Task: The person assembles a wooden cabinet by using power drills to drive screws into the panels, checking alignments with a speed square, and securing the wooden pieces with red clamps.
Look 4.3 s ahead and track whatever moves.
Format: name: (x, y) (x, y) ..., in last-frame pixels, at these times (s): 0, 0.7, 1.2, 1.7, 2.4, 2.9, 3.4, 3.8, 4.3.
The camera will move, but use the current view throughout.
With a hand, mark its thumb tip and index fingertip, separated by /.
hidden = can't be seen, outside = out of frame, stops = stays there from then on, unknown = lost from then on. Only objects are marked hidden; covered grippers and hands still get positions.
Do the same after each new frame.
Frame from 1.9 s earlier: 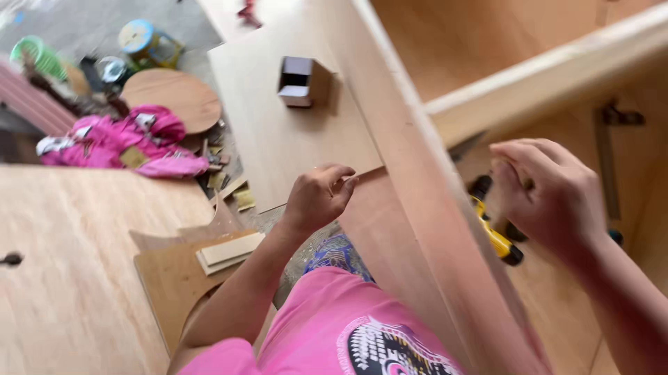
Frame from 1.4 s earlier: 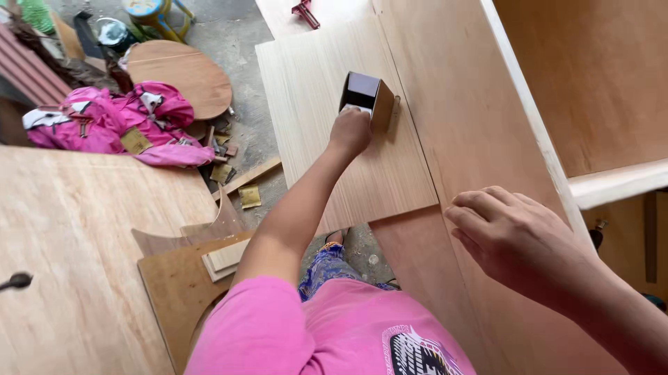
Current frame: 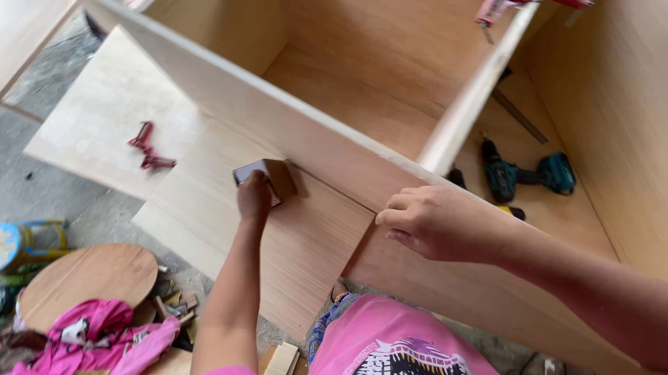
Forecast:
yellow cordless drill: (505, 210) (505, 210) (505, 210) (505, 210) (505, 210) (505, 210) (528, 183) outside outside
teal cordless drill: (524, 175) (524, 175) (524, 175) (520, 175) (550, 200) (612, 222) stops
small black screw: hidden hidden (528, 149) (526, 147) (509, 150) (509, 158) (509, 145) (504, 120) (499, 97)
left hand: (264, 178)/(262, 180) (535, 136)/(562, 112) (527, 143)/(528, 145) (530, 153)/(519, 156) (509, 159)/(501, 160) (510, 165)/(504, 165) (507, 151)/(506, 151) (559, 108)/(536, 104) (503, 80)/(494, 85)
right hand: (390, 236)/(397, 232) (532, 183)/(534, 175) (484, 214)/(479, 201) (513, 186)/(512, 165) (542, 225)/(542, 201) (503, 208)/(502, 196) (491, 215)/(481, 189) (562, 142)/(555, 142) (565, 135)/(554, 140)

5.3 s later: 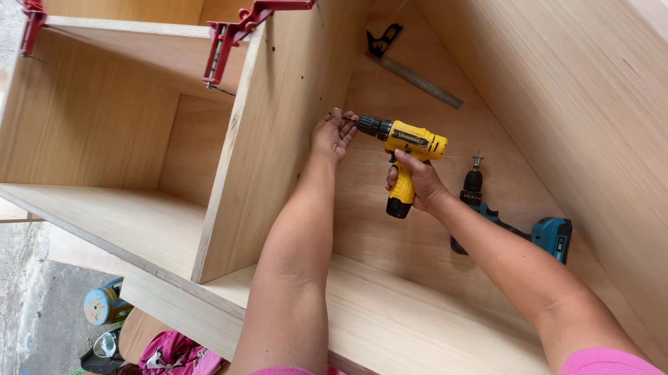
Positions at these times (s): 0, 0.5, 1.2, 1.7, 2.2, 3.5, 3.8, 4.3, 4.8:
yellow cordless drill: (409, 148) (415, 146) (409, 130) (409, 125) (405, 120) (402, 124) (404, 125) (400, 127) (397, 131)
left hand: (336, 106)/(338, 110) (342, 116)/(345, 116) (345, 119)/(347, 118) (354, 123)/(350, 115) (355, 123)/(345, 114) (152, 7)/outside (172, 19)/(184, 28) (171, 16)/(182, 29) (171, 19)/(173, 22)
right hand: (394, 148)/(395, 162) (396, 152)/(396, 167) (388, 140)/(390, 153) (385, 135)/(389, 144) (384, 132)/(389, 140) (378, 130)/(383, 137) (376, 134)/(379, 138) stops

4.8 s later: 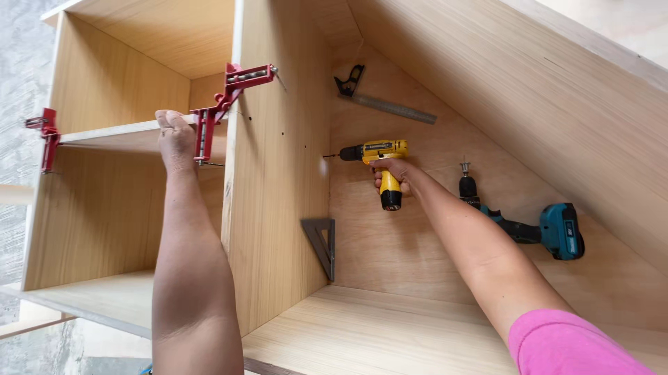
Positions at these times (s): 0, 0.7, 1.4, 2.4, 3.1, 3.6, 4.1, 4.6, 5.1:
yellow cordless drill: (383, 157) (380, 160) (377, 157) (373, 158) (361, 172) (375, 245) (364, 259) stops
gray triangular speed square: (322, 242) (322, 242) (322, 242) (322, 242) (322, 242) (322, 242) (322, 242) (326, 248) (332, 256)
left hand: (168, 111)/(170, 113) (165, 112)/(160, 116) (171, 106)/(164, 109) (171, 108)/(163, 110) (174, 119)/(181, 115) (255, 268)/(229, 257) (251, 307)/(250, 301) (243, 306)/(245, 297) (257, 310)/(259, 301)
right hand: (368, 166)/(372, 170) (364, 170)/(371, 172) (363, 166)/(369, 169) (357, 169)/(364, 172) (370, 185)/(370, 175) (407, 243)/(387, 221) (335, 250)/(329, 225) (274, 254)/(260, 233) (280, 236)/(271, 239)

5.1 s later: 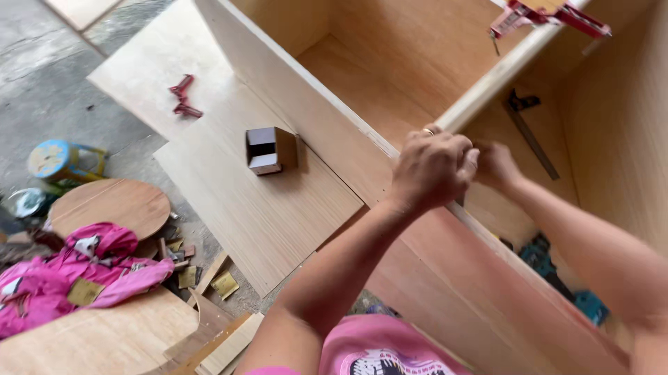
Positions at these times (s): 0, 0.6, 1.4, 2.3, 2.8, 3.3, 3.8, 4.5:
teal cordless drill: (551, 273) (551, 273) (551, 273) (551, 273) (546, 270) (570, 242) (411, 271) (290, 208)
gray triangular speed square: (466, 185) (474, 248) (303, 218) (309, 199) stops
small open cardboard screw box: (270, 150) (270, 150) (270, 150) (270, 150) (270, 150) (270, 150) (270, 150) (235, 146)
left hand: (473, 155)/(469, 153) (396, 198)/(423, 175) (290, 213)/(308, 214) (401, 203)/(396, 209) (518, 216)/(508, 195) (524, 204)/(530, 181) (313, 190)/(324, 195) (248, 168)/(240, 167)
right hand: (461, 135)/(458, 130) (520, 336)/(514, 314) (298, 219)/(296, 209) (511, 231)/(502, 206) (549, 276)/(554, 271) (572, 262)/(584, 255) (423, 309)/(421, 277) (293, 228)/(300, 203)

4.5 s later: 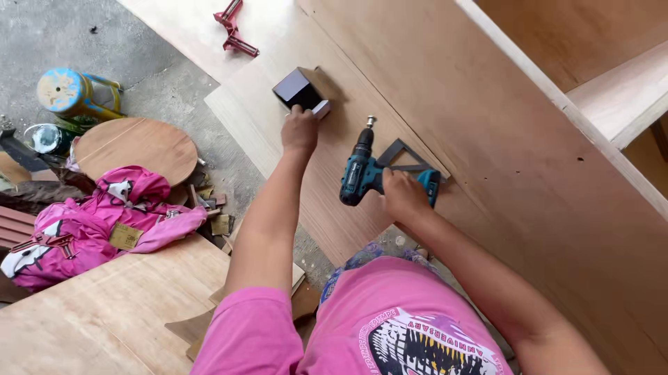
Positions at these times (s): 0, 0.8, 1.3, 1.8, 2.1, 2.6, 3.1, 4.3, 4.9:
yellow cordless drill: (554, 213) (554, 213) (554, 213) (554, 213) (554, 213) (554, 213) (554, 213) hidden (344, 168)
teal cordless drill: (376, 175) (357, 141) (371, 149) stops
combination square with steel ruler: (663, 111) (663, 111) (663, 111) outside (656, 109) outside outside (262, 104) (322, 85)
left hand: (315, 122)/(307, 119) (475, 120)/(478, 105) outside (653, 170)/(647, 162) (657, 154)/(650, 146) outside outside (302, 144)/(291, 154) (321, 129)/(313, 109)
right hand: (380, 199)/(389, 171) (425, 182)/(435, 170) outside (665, 147)/outside (619, 155)/(639, 148) outside (642, 221)/(635, 201) unknown

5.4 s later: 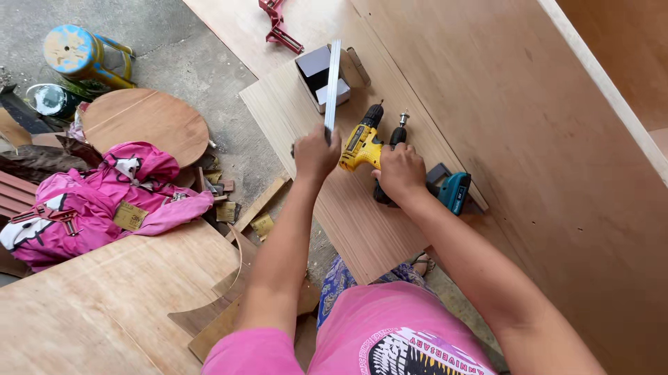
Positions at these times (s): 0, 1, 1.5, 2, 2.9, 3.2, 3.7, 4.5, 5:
yellow cordless drill: (361, 146) (348, 114) stops
combination square with steel ruler: (331, 102) (379, 167) (376, 157) (371, 147) (510, 169) stops
left hand: (342, 131)/(329, 139) (378, 204)/(367, 202) (377, 179)/(366, 173) (379, 174)/(368, 172) outside outside outside outside outside
right hand: (374, 176)/(389, 152) (394, 178)/(397, 165) (417, 222)/(416, 212) (411, 231)/(412, 218) outside outside outside outside outside

